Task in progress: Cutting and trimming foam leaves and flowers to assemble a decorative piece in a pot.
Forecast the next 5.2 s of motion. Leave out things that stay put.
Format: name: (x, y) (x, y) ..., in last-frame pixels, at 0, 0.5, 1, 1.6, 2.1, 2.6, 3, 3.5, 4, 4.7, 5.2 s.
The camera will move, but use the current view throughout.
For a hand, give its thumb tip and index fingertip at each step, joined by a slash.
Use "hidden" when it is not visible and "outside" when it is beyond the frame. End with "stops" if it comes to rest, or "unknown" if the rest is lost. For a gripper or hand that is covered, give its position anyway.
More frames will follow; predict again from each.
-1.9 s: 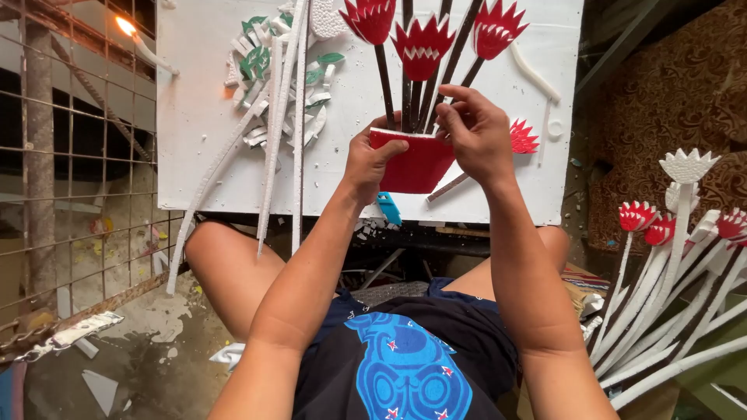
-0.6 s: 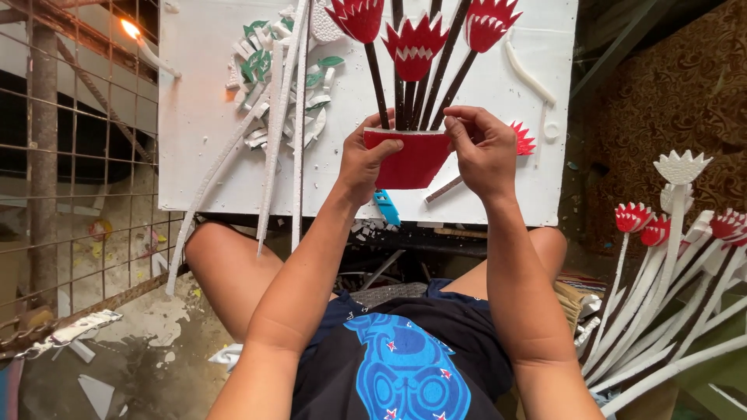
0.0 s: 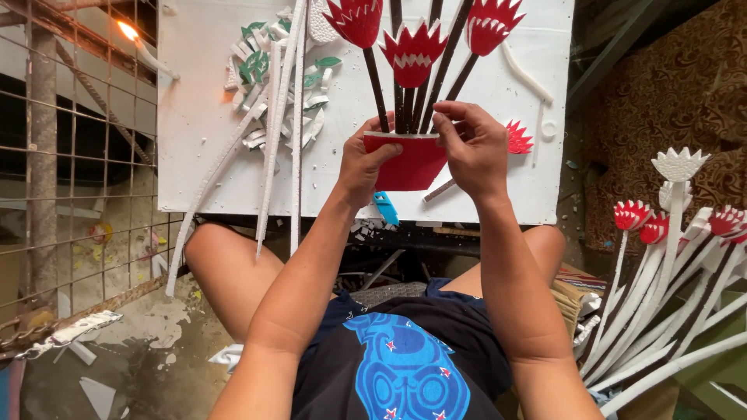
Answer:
red foam pot with flowers: (409, 161) (407, 165) (412, 179) (408, 176) (408, 174) (390, 159) (381, 152) (379, 148) (377, 150) (385, 147) (383, 147)
short-stemmed red foam flower: (411, 75) (418, 81) (417, 81) (409, 93) (404, 88) (381, 84) (373, 69) (364, 66) (362, 76) stops
long-stemmed red foam flower: (514, 141) (514, 141) (514, 141) (514, 141) (514, 141) (514, 141) (514, 141) (514, 141) (514, 141) (482, 158) (515, 93)
left hand: (402, 148)/(392, 116) (406, 151)/(397, 119) (407, 167)/(397, 134) (408, 161)/(394, 122) (408, 160)/(395, 123) (389, 141)/(377, 109) (376, 138)/(365, 107) (379, 132)/(367, 106) (376, 132)/(366, 106) stops
right hand: (438, 115)/(434, 107) (414, 110)/(412, 100) (409, 110)/(411, 94) (406, 126)/(406, 123) (405, 117)/(400, 105) (381, 114)/(382, 105) (373, 99)/(372, 93) (369, 95)/(368, 90) (368, 102)/(364, 97) (469, 175)/(477, 194) (471, 119)/(483, 121)

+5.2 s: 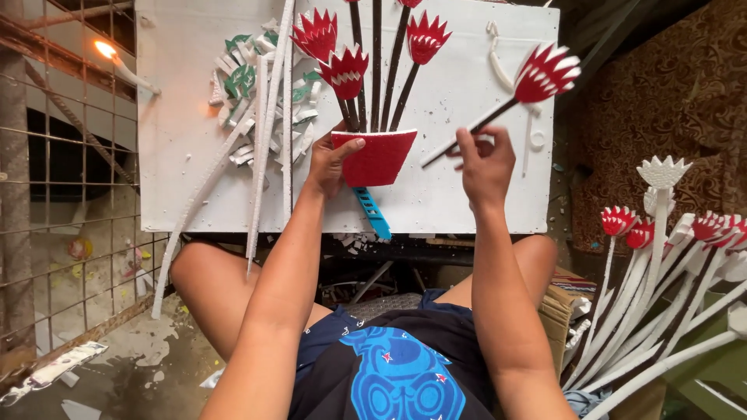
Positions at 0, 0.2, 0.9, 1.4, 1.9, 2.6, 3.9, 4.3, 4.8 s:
red foam pot with flowers: (373, 156) (374, 157) (374, 155) (373, 154) (375, 157) (378, 156) (372, 121) (382, 122) (397, 125)
short-stemmed red foam flower: (347, 89) (347, 90) (348, 89) (345, 88) (350, 91) (406, 51) (411, 148) (444, 139) (376, 160)
long-stemmed red foam flower: (502, 108) (488, 65) (437, 46) (517, 39) (462, 143) stops
blue utility knife: (371, 211) (371, 211) (371, 211) (371, 211) (371, 211) (371, 211) (423, 187) (447, 172) (401, 196)
left hand: (364, 142)/(351, 118) (363, 144)/(352, 119) (359, 142)/(354, 117) (359, 143)/(355, 117) (363, 146)/(352, 120) (366, 139)/(359, 115) (357, 104)/(335, 79) (365, 105)/(351, 83) (340, 103)/(333, 89)
right hand: (460, 129)/(471, 130) (435, 87)/(454, 74) (404, 76)/(418, 59) (465, 67)/(478, 46) (446, 139)/(459, 125) (392, 95)/(396, 81) (401, 194)/(421, 195) (431, 181)/(443, 176) (388, 204)/(400, 194)

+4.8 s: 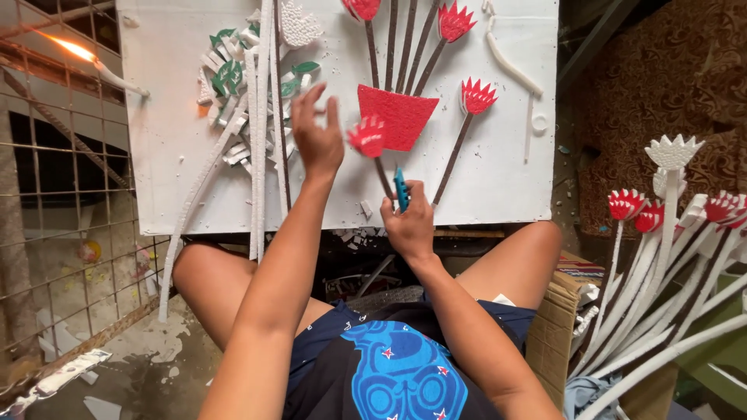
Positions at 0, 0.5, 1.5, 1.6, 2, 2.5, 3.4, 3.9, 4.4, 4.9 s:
short-stemmed red foam flower: (373, 154) (336, 164) (342, 156) stops
blue utility knife: (400, 190) (383, 192) (380, 214) (379, 215) (376, 215) (376, 212) (371, 205) (384, 230) (398, 235) (379, 225)
left hand: (334, 97)/(326, 83) (350, 177)/(337, 174) (363, 184)/(353, 168) (364, 185)/(353, 168) (364, 184)/(352, 167) (365, 185)/(353, 168) (363, 185)/(352, 169) (363, 187)/(353, 171) (367, 197)/(353, 173) (368, 199)/(353, 171)
right hand: (388, 199)/(399, 189) (369, 202)/(382, 192) (383, 226)/(381, 204) (380, 225)/(378, 203) (376, 227)/(374, 202) (375, 225)/(375, 201) (373, 218)/(374, 200) (386, 246)/(386, 224) (398, 245)/(396, 228) (377, 239)/(378, 218)

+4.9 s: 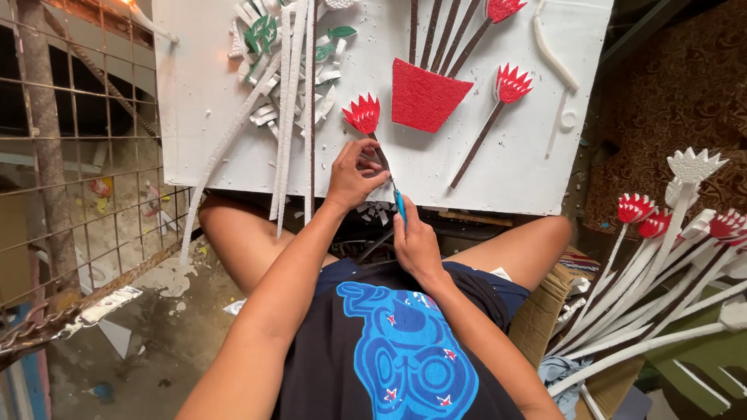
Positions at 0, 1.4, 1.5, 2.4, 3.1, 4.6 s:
red foam pot with flowers: (428, 97) (428, 97) (428, 97) (428, 97) (428, 97) (422, 142)
short-stemmed red foam flower: (369, 132) (369, 132) (369, 131) (387, 114) (479, 83) (459, 29)
blue utility knife: (399, 204) (399, 206) (397, 201) (417, 177) (420, 206) (420, 206)
left hand: (389, 175)/(378, 145) (391, 177)/(378, 146) (391, 177)/(378, 145) (377, 148)/(369, 135) (395, 153)/(394, 150) (421, 119)/(404, 92)
right hand: (396, 217)/(398, 196) (397, 219)/(399, 195) (395, 214)/(398, 189) (416, 194)/(423, 165) (457, 99)/(453, 107) (438, 63)/(448, 52)

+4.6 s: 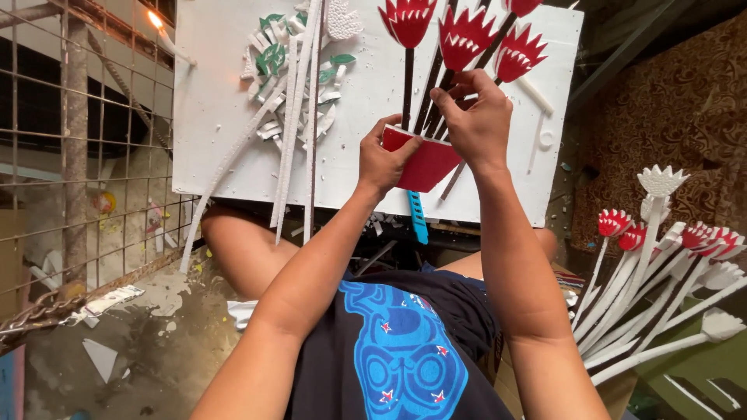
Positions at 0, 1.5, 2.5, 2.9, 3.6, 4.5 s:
red foam pot with flowers: (421, 160) (415, 165) (413, 169) (411, 171) stops
short-stemmed red foam flower: (454, 64) (428, 90) (428, 92) (426, 98) (423, 101) (405, 96)
left hand: (420, 140)/(405, 117) (417, 142)/(401, 119) (414, 145)/(404, 119) (414, 150)/(401, 123) (410, 149)/(402, 126) (403, 149)/(396, 127)
right hand: (436, 92)/(445, 83) (430, 120)/(428, 105) (427, 122)/(422, 119) (424, 129)/(419, 120) (422, 137)/(415, 120) (438, 129)/(430, 113)

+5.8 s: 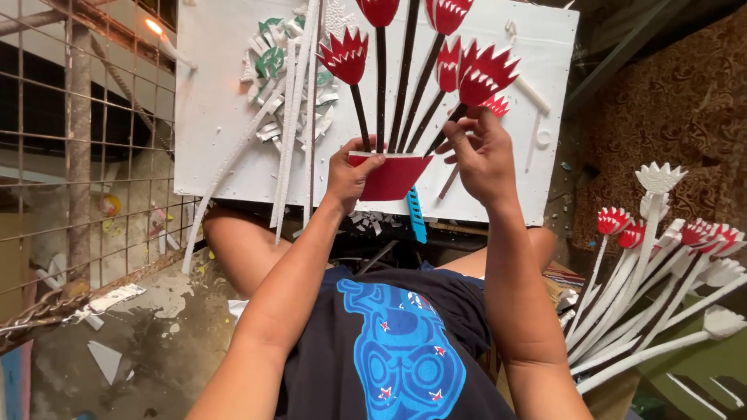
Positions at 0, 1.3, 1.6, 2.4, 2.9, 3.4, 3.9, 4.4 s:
red foam pot with flowers: (391, 175) (400, 154) stops
short-stemmed red foam flower: (473, 98) (375, 157) (355, 149) stops
blue utility knife: (416, 213) hidden (410, 196) (424, 203) stops
translucent glue stick: (532, 141) (532, 141) (532, 141) (531, 145) (486, 153) (211, 54) (180, 30) (176, 27)
left hand: (389, 158)/(379, 139) (388, 168)/(388, 171) (364, 159)/(362, 162) (367, 162)/(367, 163) (372, 167)/(369, 166) (355, 159)/(358, 162) (341, 170)/(343, 171) (294, 212)/(296, 211)
right hand: (447, 122)/(452, 112) (381, 181)/(387, 173) (405, 212)/(416, 198) (521, 160)/(530, 153) (496, 155)/(497, 137) (238, 71)/(241, 74) (213, 54)/(217, 53) (215, 56)/(219, 59)

